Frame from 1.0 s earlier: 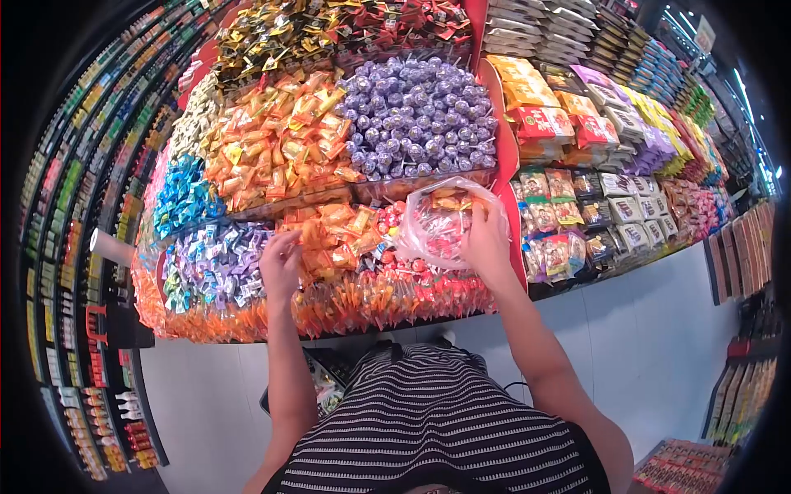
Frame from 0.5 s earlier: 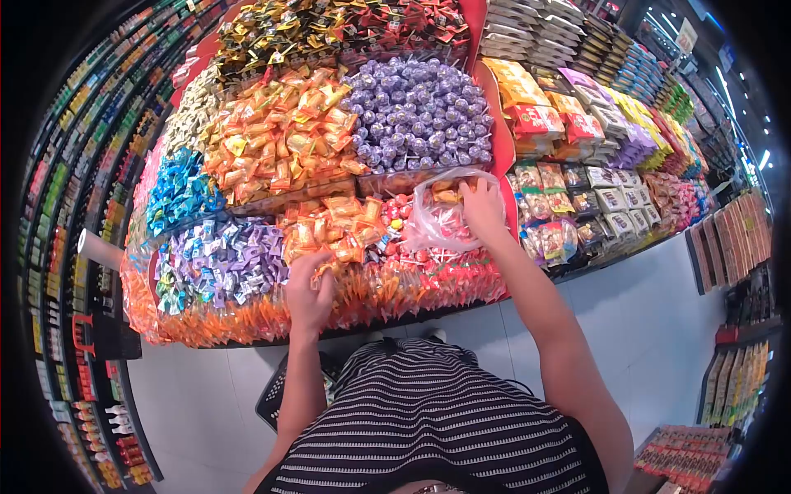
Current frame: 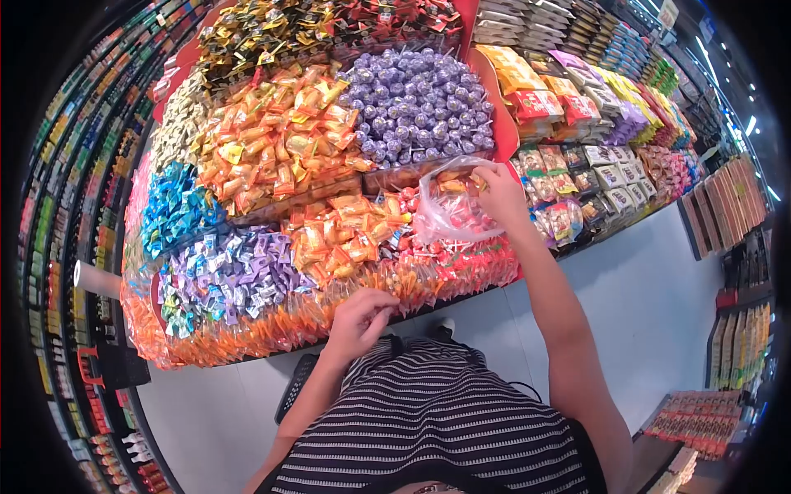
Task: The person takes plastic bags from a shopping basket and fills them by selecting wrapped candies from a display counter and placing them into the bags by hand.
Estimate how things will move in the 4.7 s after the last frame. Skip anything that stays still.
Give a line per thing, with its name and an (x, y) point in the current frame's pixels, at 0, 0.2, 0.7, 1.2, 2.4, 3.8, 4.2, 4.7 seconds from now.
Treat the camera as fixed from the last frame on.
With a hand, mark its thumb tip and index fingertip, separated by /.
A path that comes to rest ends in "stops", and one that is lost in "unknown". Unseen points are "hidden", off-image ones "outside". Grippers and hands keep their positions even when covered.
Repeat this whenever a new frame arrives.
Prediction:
yellow wrapped candies: (477, 183) (469, 191) (428, 272) (404, 255) (325, 248) hidden hidden hidden
orange wrapped candies: hidden hidden (460, 175) (460, 175) (466, 189) (415, 230) (325, 219) hidden
left hand: (386, 310)/(395, 303) (376, 301)/(383, 287) (435, 278)/(435, 255) (399, 248)/(393, 239) (338, 247)/(315, 230) (426, 242)/(413, 228) (335, 217)/(323, 211) (342, 220)/(325, 213)
right hand: (483, 188)/(477, 171) (472, 205)/(472, 183) (434, 294)/(437, 267) (470, 196)/(466, 185) (475, 196)/(472, 185) (462, 213)/(458, 194) (471, 205)/(476, 183) (476, 201)/(473, 186)

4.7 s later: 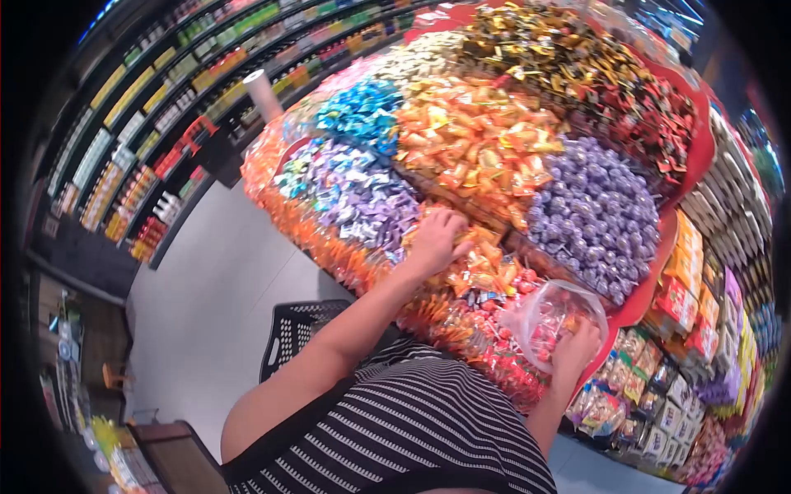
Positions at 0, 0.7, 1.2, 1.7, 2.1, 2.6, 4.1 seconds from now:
orange wrapped candies: (571, 325) (544, 304) (588, 325) (601, 345) (578, 322) (598, 329) hidden
left hand: (468, 244)/(462, 227) (465, 245)/(463, 228) (467, 244)/(464, 228) (466, 243)/(463, 228) (467, 243)/(463, 229) (466, 243)/(462, 229) (450, 257)/(447, 222)
right hand: (568, 333)/(578, 319) (549, 312)/(551, 299) (586, 332)/(598, 323) (595, 349)/(604, 342) (579, 331)/(587, 326) (590, 329)/(597, 325) (473, 393)/(476, 373)

